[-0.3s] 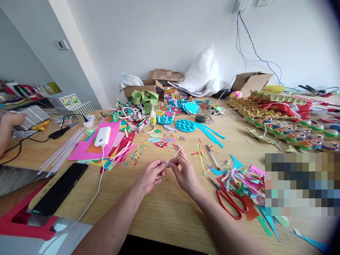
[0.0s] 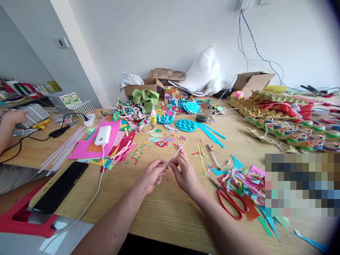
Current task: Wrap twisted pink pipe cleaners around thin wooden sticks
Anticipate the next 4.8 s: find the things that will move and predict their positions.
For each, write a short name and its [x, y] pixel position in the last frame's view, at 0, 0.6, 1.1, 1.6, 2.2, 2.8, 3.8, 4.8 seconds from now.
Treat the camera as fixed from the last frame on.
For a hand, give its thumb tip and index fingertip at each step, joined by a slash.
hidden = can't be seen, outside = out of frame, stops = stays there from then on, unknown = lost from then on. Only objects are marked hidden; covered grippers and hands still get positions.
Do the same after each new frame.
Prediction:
thin wooden stick with pink pipe cleaner: [177, 152] [176, 153] [175, 152] [175, 152] [174, 152] [178, 154] [177, 152] [185, 152]
left hand: [169, 163]/[165, 168] [169, 166]/[165, 168] [168, 164]/[167, 166] [169, 165]/[167, 168] [170, 163]/[165, 167] [172, 164]/[169, 168] [172, 164]/[170, 168] [181, 162]/[176, 169]
right hand: [171, 163]/[171, 168] [170, 162]/[169, 166] [171, 161]/[169, 167] [171, 161]/[170, 167] [174, 158]/[169, 166] [172, 160]/[172, 168] [174, 161]/[173, 168] [176, 158]/[178, 167]

